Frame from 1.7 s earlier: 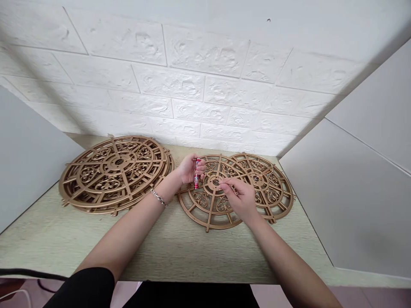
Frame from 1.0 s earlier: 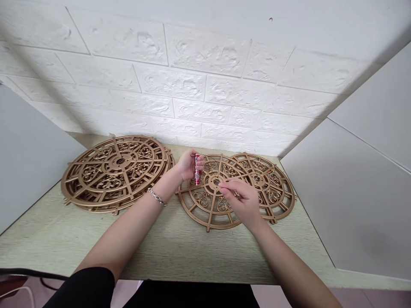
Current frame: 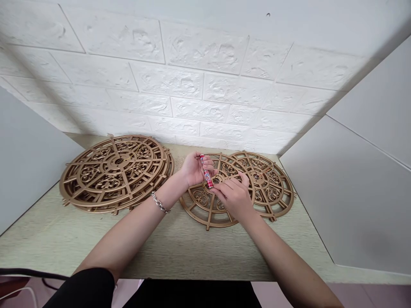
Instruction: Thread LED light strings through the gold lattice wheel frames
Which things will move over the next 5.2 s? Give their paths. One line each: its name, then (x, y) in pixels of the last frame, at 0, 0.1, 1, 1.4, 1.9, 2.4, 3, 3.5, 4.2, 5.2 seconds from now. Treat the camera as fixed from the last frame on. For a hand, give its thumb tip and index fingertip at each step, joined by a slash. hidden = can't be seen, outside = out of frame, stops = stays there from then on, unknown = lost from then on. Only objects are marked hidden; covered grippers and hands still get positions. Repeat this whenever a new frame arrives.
left hand: (205, 157)/(201, 159) (205, 157)/(201, 160) (208, 159)/(203, 163) (211, 159)/(212, 162) (217, 165)/(215, 165) (218, 165)/(217, 165) (215, 163)/(214, 162) (211, 158)/(214, 155) (207, 157)/(207, 154) (205, 157)/(204, 153)
right hand: (212, 187)/(216, 189) (212, 187)/(216, 189) (211, 190)/(205, 185) (211, 192)/(204, 193) (205, 199)/(201, 201) (205, 199)/(202, 201) (207, 196)/(199, 194) (210, 193)/(205, 195) (209, 191)/(208, 187) (211, 189)/(213, 193)

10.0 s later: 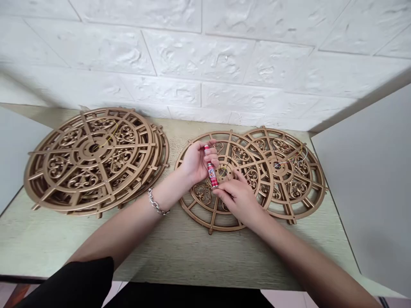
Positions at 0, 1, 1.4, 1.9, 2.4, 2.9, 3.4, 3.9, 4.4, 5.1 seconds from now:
red batteries held end to end: (211, 167) (201, 174) (202, 176) (201, 178) (197, 180) (207, 197) stops
left hand: (209, 145)/(212, 139) (199, 150)/(200, 146) (198, 153)/(199, 150) (197, 155)/(198, 150) (202, 155)/(203, 155) (227, 174)/(222, 176) (229, 180)/(223, 182) (228, 178)/(221, 186) (229, 179)/(221, 188) (230, 175)/(224, 186)
right hand: (213, 189)/(215, 195) (206, 191)/(209, 195) (208, 193)/(210, 198) (207, 194)/(210, 199) (219, 184)/(220, 191) (238, 177)/(233, 179) (228, 181)/(221, 179) (225, 183)/(221, 182) stops

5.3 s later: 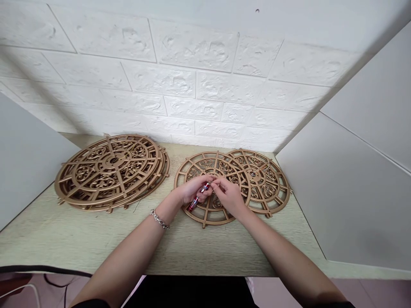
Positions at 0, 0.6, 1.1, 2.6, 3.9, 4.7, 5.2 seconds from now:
red batteries held end to end: (198, 197) (198, 197) (198, 197) (195, 185) stops
left hand: (216, 180)/(212, 185) (215, 182)/(213, 185) (214, 185)/(215, 184) (194, 171)/(192, 167) stops
right hand: (213, 185)/(210, 187) (212, 185)/(210, 188) (212, 186)/(210, 188) (202, 199)/(205, 203) (205, 200)/(208, 206) (206, 198)/(206, 201) (206, 197)/(207, 202)

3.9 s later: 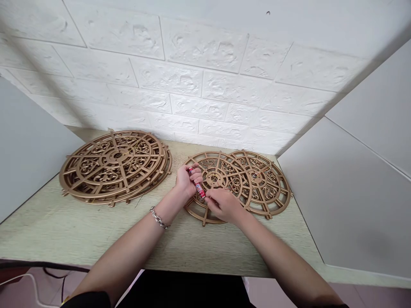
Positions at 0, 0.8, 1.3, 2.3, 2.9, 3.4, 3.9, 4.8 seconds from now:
red batteries held end to end: (196, 183) (197, 183) (198, 183) (202, 173) stops
left hand: (195, 168)/(193, 165) (194, 168)/(193, 165) (195, 168)/(194, 165) (195, 160)/(202, 162) (195, 158)/(211, 166) (196, 159)/(212, 167) (195, 159)/(210, 166) (195, 160)/(208, 167)
right hand: (207, 198)/(209, 205) (207, 197)/(207, 200) (208, 196)/(208, 200) (217, 185)/(213, 187) (216, 185)/(214, 188) (214, 186)/(213, 188) (216, 186)/(212, 191) (214, 187)/(211, 192)

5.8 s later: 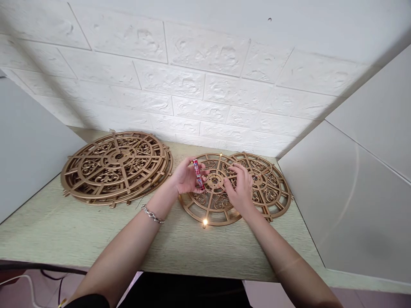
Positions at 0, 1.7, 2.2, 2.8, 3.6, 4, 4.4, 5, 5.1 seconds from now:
left hand: (198, 159)/(202, 167) (195, 154)/(207, 159) (196, 156)/(207, 160) (200, 156)/(210, 162) (197, 158)/(201, 167) (197, 157)/(203, 165) (197, 158)/(204, 164) (191, 155)/(196, 166) (187, 153)/(190, 165)

